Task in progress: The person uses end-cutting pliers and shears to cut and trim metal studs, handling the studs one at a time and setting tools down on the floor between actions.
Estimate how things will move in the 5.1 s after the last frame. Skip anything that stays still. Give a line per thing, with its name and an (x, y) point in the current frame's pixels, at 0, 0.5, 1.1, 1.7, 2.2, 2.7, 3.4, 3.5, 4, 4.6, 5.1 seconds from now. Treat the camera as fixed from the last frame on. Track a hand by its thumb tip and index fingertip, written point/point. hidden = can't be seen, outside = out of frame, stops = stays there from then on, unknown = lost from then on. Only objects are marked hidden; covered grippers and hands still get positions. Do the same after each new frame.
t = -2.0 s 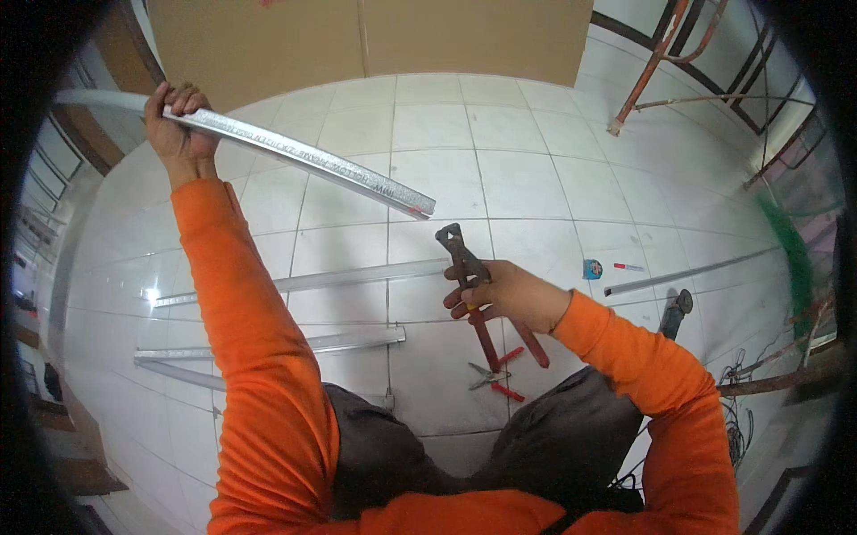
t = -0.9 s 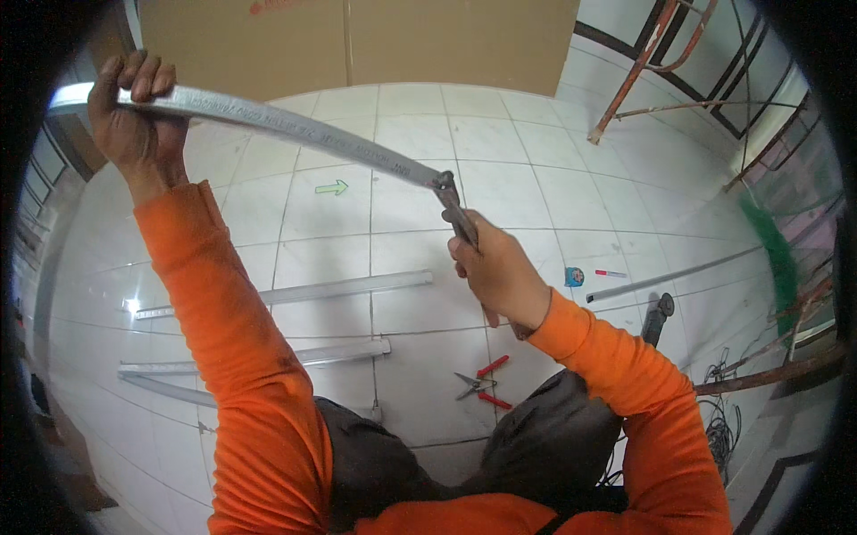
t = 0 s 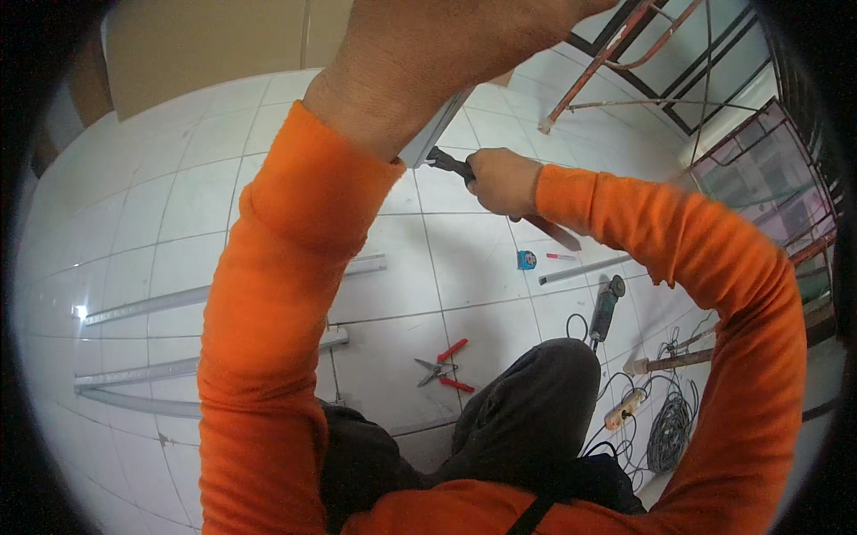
silver metal stud: (445, 114) (392, 20) (154, 98) (149, 102) (151, 97) (147, 50) (123, 128) (122, 136) (117, 171) (142, 292) (113, 139)
red-handled end-cutting pliers: (502, 194) (442, 203) (454, 223) (432, 239) (445, 221) (441, 209) (530, 228) (495, 231) (466, 200) (539, 161) (500, 139)
right hand: (477, 188)/(485, 191) (428, 202)/(429, 206) (434, 214)/(430, 221) (419, 234)/(404, 236) (433, 210)/(417, 209) (426, 200)/(432, 209) (481, 199)/(493, 205) (457, 211)/(460, 218) (475, 219)/(464, 194) (558, 178)/(566, 135) (546, 166)/(504, 86)

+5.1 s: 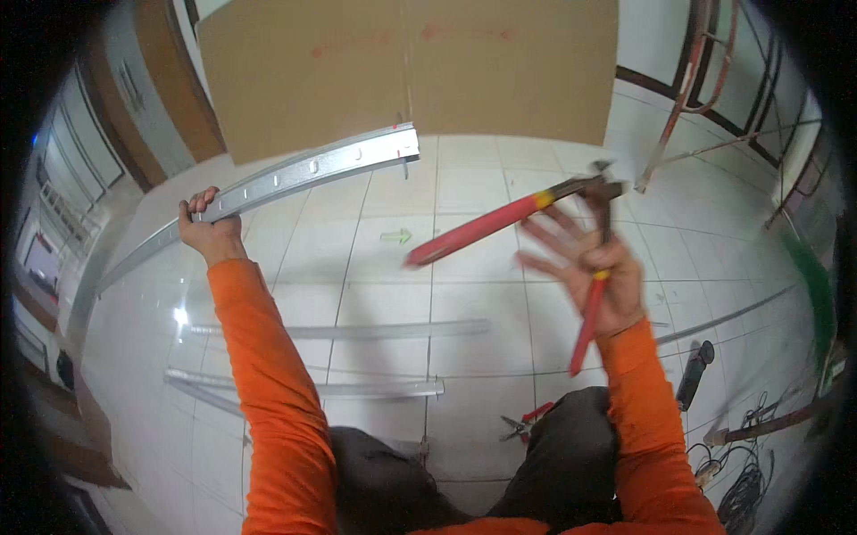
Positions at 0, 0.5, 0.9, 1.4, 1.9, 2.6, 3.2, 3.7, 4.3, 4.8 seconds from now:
silver metal stud: (241, 198) (280, 183) (276, 178) (273, 182) (274, 175) (270, 161) (291, 153) (281, 166) (275, 175) (277, 172)
red-handled end-cutting pliers: (562, 234) (469, 362) (464, 388) (469, 255) (499, 243) (510, 216) (443, 194) (456, 207) (491, 218) (416, 224)
left hand: (184, 202)/(190, 210) (216, 185)/(221, 189) (224, 195)/(221, 196) (209, 191)/(204, 187) (206, 183)/(201, 180) (203, 178)/(204, 183) (220, 183)/(225, 196) (228, 191)/(226, 194) (221, 193)/(218, 193) (221, 190)/(227, 203)
right hand: (598, 258)/(567, 183) (471, 366)/(433, 328) (446, 395)/(430, 384) (480, 249)/(429, 234) (519, 214)/(458, 212) (487, 179)/(462, 177) (421, 178)/(416, 157) (436, 190)/(419, 183) (466, 213)/(450, 226) (391, 213)/(382, 211)

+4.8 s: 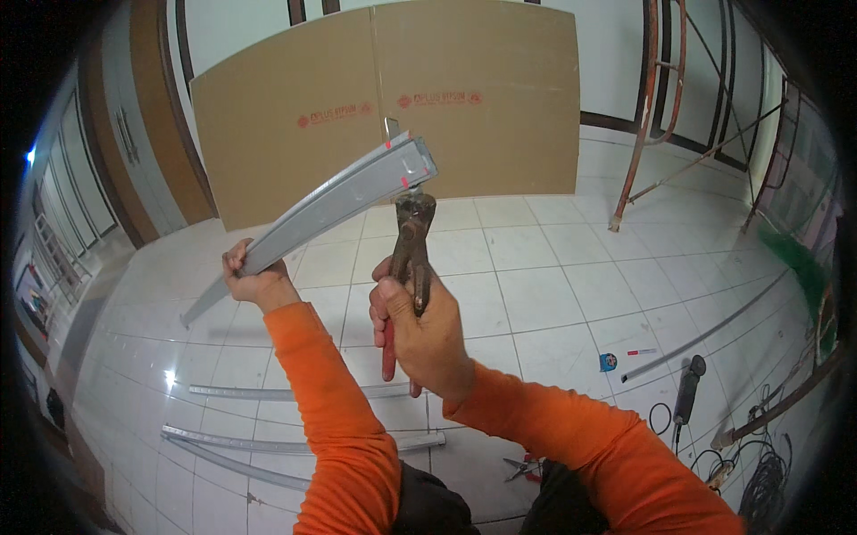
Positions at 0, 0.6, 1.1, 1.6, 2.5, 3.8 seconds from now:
silver metal stud: (279, 242) (280, 248) (271, 253) (272, 244) (260, 251) (278, 234)
red-handled end-cutting pliers: (407, 288) (438, 293) (446, 288) (459, 283) (472, 317) (465, 212)
left hand: (228, 256)/(233, 269) (233, 260)/(230, 262) (222, 262)/(220, 261) (214, 257)/(217, 263) (204, 253)/(209, 264) (252, 252)/(250, 255)
right hand: (386, 280)/(378, 278) (422, 292)/(412, 294) (433, 280)/(414, 275) (427, 272)/(423, 291) (457, 312)/(448, 305) (436, 199)/(425, 211)

